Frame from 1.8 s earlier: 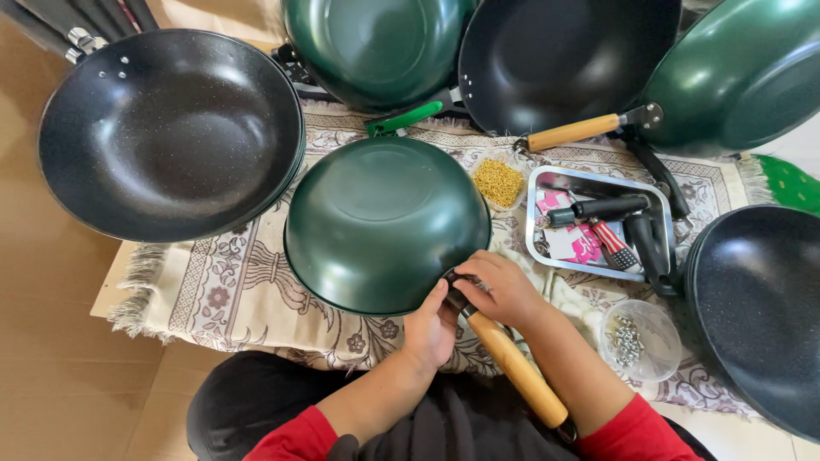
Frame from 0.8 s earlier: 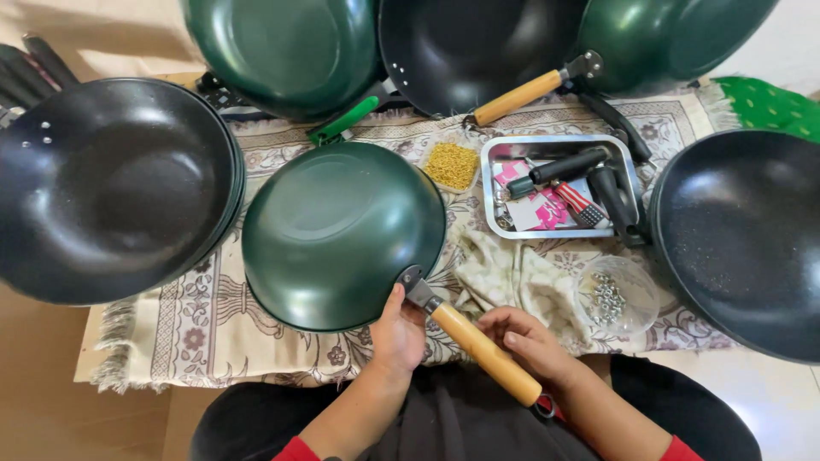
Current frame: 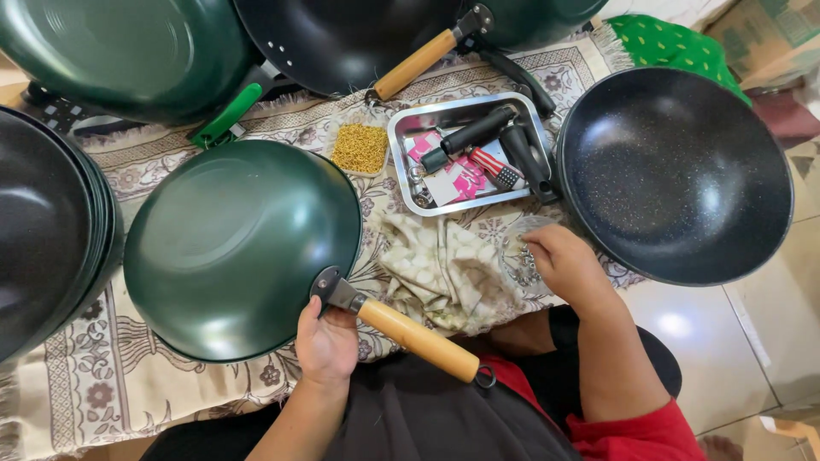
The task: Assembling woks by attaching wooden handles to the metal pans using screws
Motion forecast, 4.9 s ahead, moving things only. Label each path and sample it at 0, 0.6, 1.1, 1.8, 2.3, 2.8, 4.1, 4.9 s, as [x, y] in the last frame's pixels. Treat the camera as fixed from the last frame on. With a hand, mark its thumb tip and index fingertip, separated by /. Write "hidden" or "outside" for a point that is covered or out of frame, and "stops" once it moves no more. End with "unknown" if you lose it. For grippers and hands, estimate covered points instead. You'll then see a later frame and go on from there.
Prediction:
green wok with wooden handle: [242, 251] [248, 248] [246, 248] [243, 258] [248, 268] [245, 261] [242, 235] [248, 238]
small silver screw: hidden hidden [494, 260] [365, 273] [360, 292] [362, 279] hidden hidden
left hand: [314, 298]/[331, 280] [320, 296]/[334, 278] [326, 297]/[330, 280] [321, 303]/[309, 286] [346, 376]/[344, 369] [305, 330]/[308, 319] [301, 296]/[299, 285] [304, 304]/[297, 301]
right hand: [529, 243]/[524, 237] [511, 248]/[517, 244] [496, 264]/[495, 253] [369, 273]/[365, 271] [365, 290]/[365, 292] [367, 279]/[363, 279] [399, 241]/[379, 287] [379, 290]/[374, 317]

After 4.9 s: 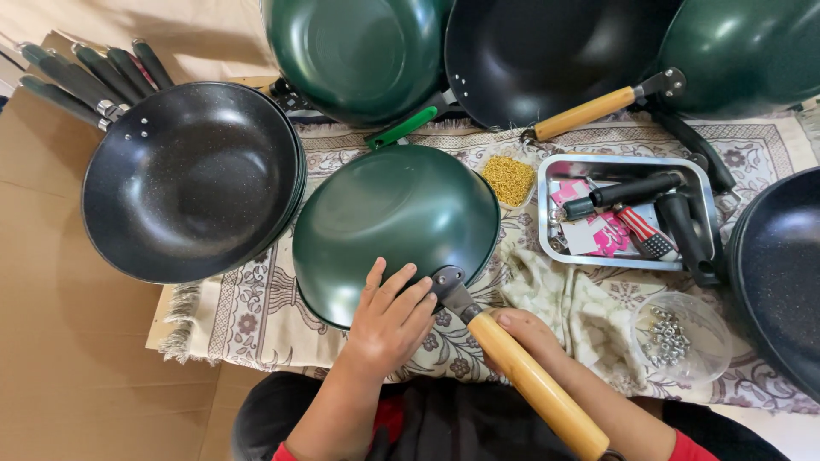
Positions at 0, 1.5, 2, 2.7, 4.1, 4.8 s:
right hand: [497, 316]/[483, 340] [442, 283]/[439, 265] [448, 275]/[443, 262] [444, 280]/[439, 268] [450, 280]/[448, 263] [441, 278]/[437, 262]

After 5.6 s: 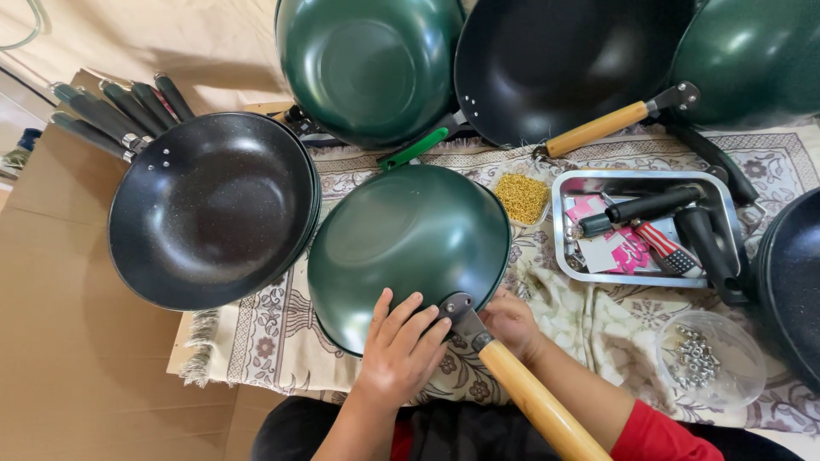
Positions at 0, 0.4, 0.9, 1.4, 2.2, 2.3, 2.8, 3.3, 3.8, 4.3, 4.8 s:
right hand: [481, 306]/[462, 285] [479, 306]/[454, 292] [476, 315]/[470, 297] [480, 304]/[462, 291] [475, 306]/[463, 304] [477, 306]/[467, 295] [484, 309]/[470, 289] [461, 307]/[451, 288] [455, 304]/[447, 282] [456, 303]/[452, 283] [485, 310]/[473, 280]

